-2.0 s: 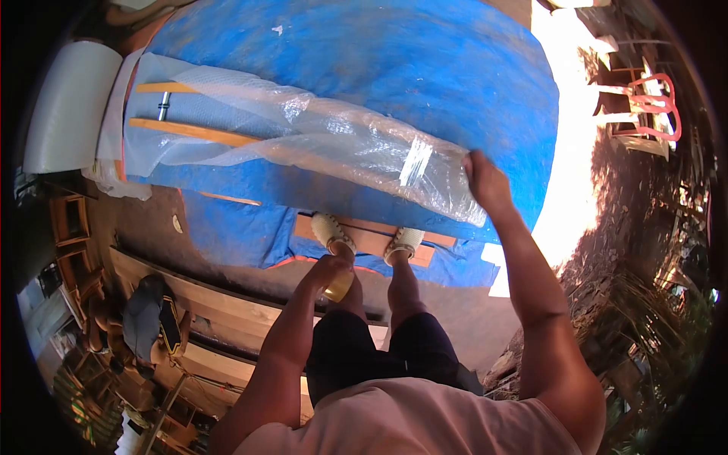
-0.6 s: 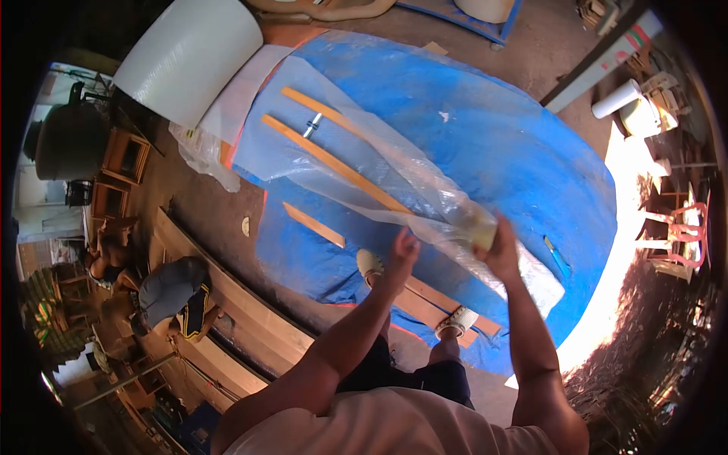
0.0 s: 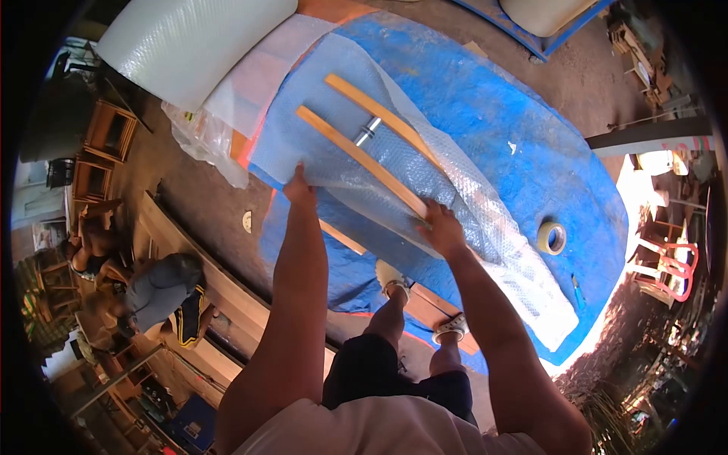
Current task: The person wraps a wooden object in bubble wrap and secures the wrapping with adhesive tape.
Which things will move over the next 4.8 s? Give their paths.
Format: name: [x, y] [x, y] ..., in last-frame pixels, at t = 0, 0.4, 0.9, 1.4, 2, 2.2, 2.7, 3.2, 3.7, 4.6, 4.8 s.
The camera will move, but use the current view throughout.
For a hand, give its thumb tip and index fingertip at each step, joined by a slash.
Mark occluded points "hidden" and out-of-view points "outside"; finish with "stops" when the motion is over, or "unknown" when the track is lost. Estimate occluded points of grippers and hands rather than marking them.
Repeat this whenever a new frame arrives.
long wooden frame with metal crossbar: [430, 196] [420, 209] [420, 226] [416, 220] [394, 211] [391, 217] [392, 219] [395, 219] [416, 228] stops
bubble wrap sheet: [421, 193] [405, 205] [409, 221] [404, 211] [345, 187] [337, 192] [338, 194] [350, 199] [395, 223] [461, 261] [435, 239]
left hand: [301, 164]/[297, 171] [262, 180]/[261, 183] [250, 212]/[249, 213] [241, 168]/[231, 168] [242, 146]/[240, 148] [233, 149]/[232, 152] [256, 122]/[261, 119] [240, 111]/[241, 108] [323, 195]/[334, 172] [352, 196]/[349, 189] [333, 186]/[328, 179]
right hand: [425, 228]/[431, 202] [424, 243]/[427, 234] [418, 260]/[425, 243] [379, 239]/[389, 223] [337, 183]/[355, 181] [333, 192]/[348, 193] [338, 195]/[349, 198] [333, 187]/[345, 199] [382, 279]/[392, 237] [490, 271]/[494, 268] [487, 263]/[490, 261]

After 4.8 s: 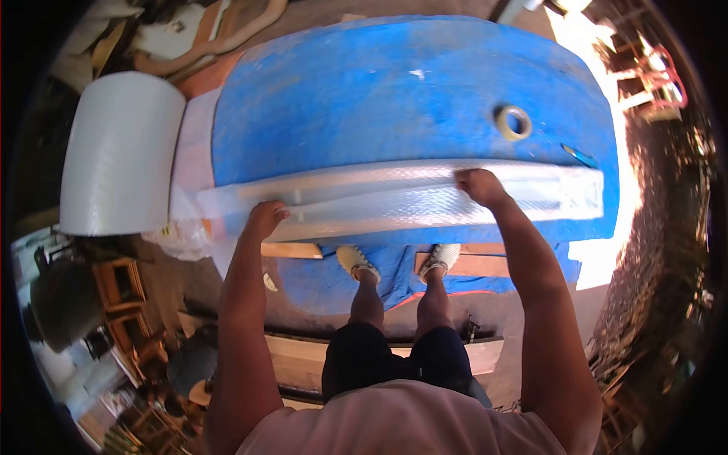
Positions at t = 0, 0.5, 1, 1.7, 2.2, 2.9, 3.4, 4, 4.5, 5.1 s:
bubble wrap sheet: [392, 198] [352, 201] [343, 200] [392, 198] [447, 196] [453, 196] [448, 193] [462, 195] [456, 198] [444, 199]
left hand: [286, 212]/[280, 209] [266, 205]/[261, 202] [210, 209]/[207, 209] [303, 204]/[299, 191] [397, 191]/[397, 177] [472, 190]/[477, 174] [466, 199]/[470, 181] [489, 191]/[483, 172] [482, 194]/[482, 178] [477, 185]/[475, 180]
right hand: [460, 187]/[462, 184] [340, 198]/[337, 177] [328, 190]/[331, 185] [339, 193]/[343, 185] [520, 197]/[522, 185] [508, 195]/[507, 185] [502, 197]/[510, 187] [508, 189]/[509, 186] [507, 186]/[507, 181] [506, 178]/[508, 169]

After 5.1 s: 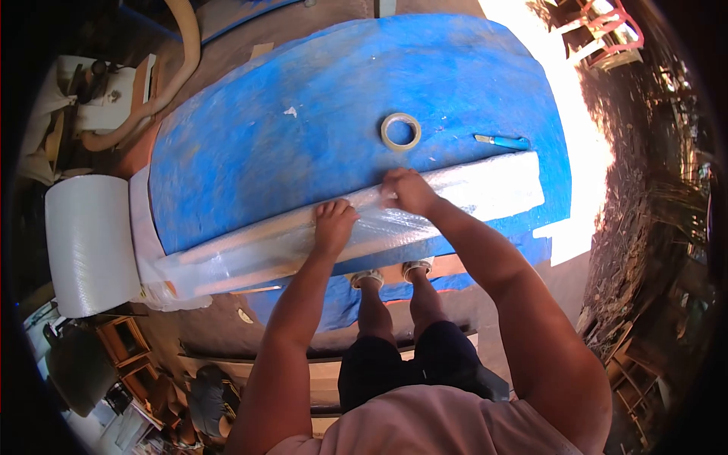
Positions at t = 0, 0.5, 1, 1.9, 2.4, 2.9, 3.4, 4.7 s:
bubble wrap sheet: [350, 226] [354, 225] [354, 225] [354, 225] [354, 225] [354, 225] [354, 225] [366, 223]
roll of clear yellowish tape: [400, 131] [376, 153] [391, 225] [409, 237] [399, 237] [395, 221] [394, 224] [396, 237]
left hand: [358, 217]/[353, 213] [354, 205]/[348, 195] [381, 230]/[380, 197] [379, 233]/[379, 230] [379, 205]/[378, 207] [369, 161]/[366, 165] [359, 186]/[349, 185] [372, 211]/[366, 210]
right hand: [387, 203]/[389, 191] [390, 176]/[385, 165] [416, 249]/[406, 243] [438, 258]/[426, 253] [408, 257]/[407, 245] [388, 213]/[389, 214] [392, 210]/[391, 216] [397, 229]/[394, 230]

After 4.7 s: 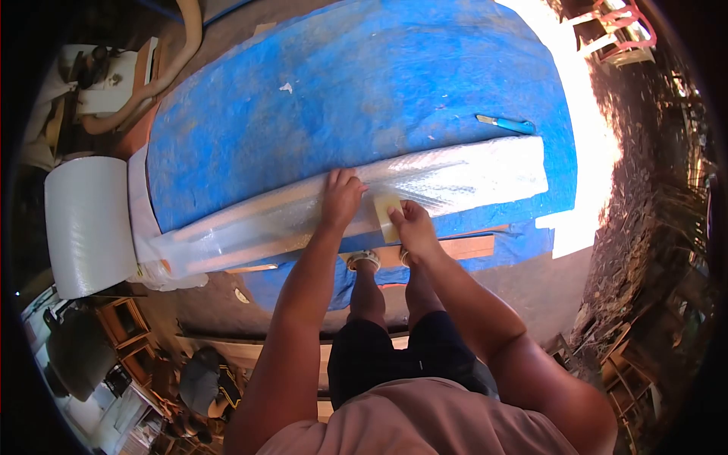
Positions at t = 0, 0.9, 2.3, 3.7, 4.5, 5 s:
long wooden frame with metal crossbar: [362, 202] [362, 202] [366, 203] [406, 216] outside outside
bubble wrap sheet: [362, 202] [366, 199] [366, 203] [410, 217] outside outside
roll of clear yellowish tape: [389, 216] [397, 252] [395, 253] [393, 273] [306, 432] [251, 413]
left hand: [366, 188]/[360, 186] [366, 187]/[360, 185] [364, 180]/[355, 169] [399, 198]/[386, 182] [155, 454]/[194, 359] outside/[221, 403]
right hand: [389, 207]/[387, 209] [397, 236]/[406, 231] [392, 228]/[395, 231] [388, 270]/[397, 256] [317, 437]/[303, 436] [272, 424]/[273, 392]

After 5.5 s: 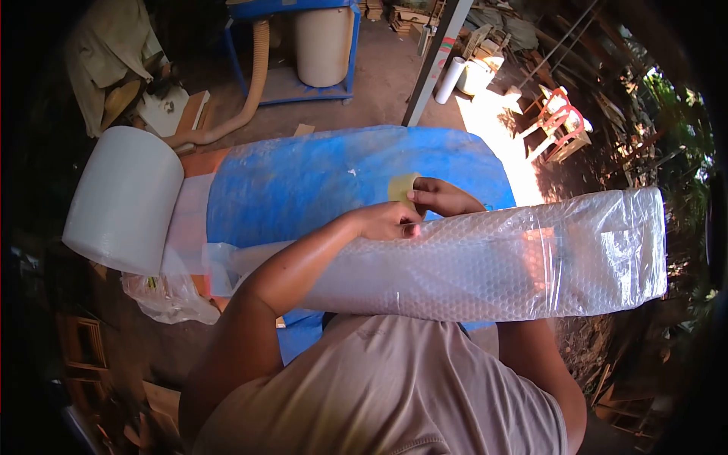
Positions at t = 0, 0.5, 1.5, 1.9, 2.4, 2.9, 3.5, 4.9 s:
long wooden frame with metal crossbar: [432, 267] [428, 277] [430, 277] [426, 274] [431, 270] [416, 267] [392, 263] [402, 254]
bubble wrap sheet: [432, 267] [428, 277] [430, 277] [426, 274] [431, 270] [416, 267] [392, 263] [402, 254]
roll of clear yellowish tape: [404, 191] [402, 190] [401, 160] [387, 168] [427, 212] [446, 225] [444, 243] [435, 305]
left hand: [419, 238]/[415, 235] [391, 183]/[385, 199] [392, 126]/[408, 134] [371, 126]/[395, 136] [417, 179]/[432, 186] [445, 214]/[448, 217] [444, 233]/[447, 235] [422, 228]/[416, 230]
right hand: [412, 198]/[408, 203] [414, 176]/[398, 179] [479, 176]/[453, 191] [494, 217]/[464, 217] [497, 230]/[477, 220] [471, 250]/[458, 241] [453, 261]/[441, 256] [434, 293]/[438, 288]

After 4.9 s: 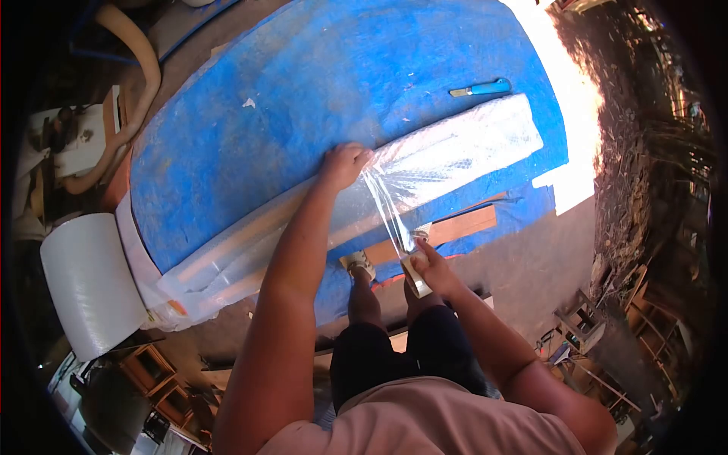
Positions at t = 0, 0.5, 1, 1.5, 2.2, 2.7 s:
roll of clear yellowish tape: [416, 274] [414, 273] [410, 270] [413, 268] [413, 260] [414, 261]
blue utility knife: [481, 89] [481, 89] [481, 89] [481, 89] [472, 89] [432, 224]
left hand: [371, 152]/[366, 153] [378, 154]/[366, 155] [382, 213]/[372, 209] [406, 236]/[407, 236] stops
right hand: [411, 259]/[420, 241] [407, 251]/[405, 257] [403, 246]/[403, 252] [406, 247]/[409, 247] [477, 91]/[470, 76] [444, 226]/[434, 213]

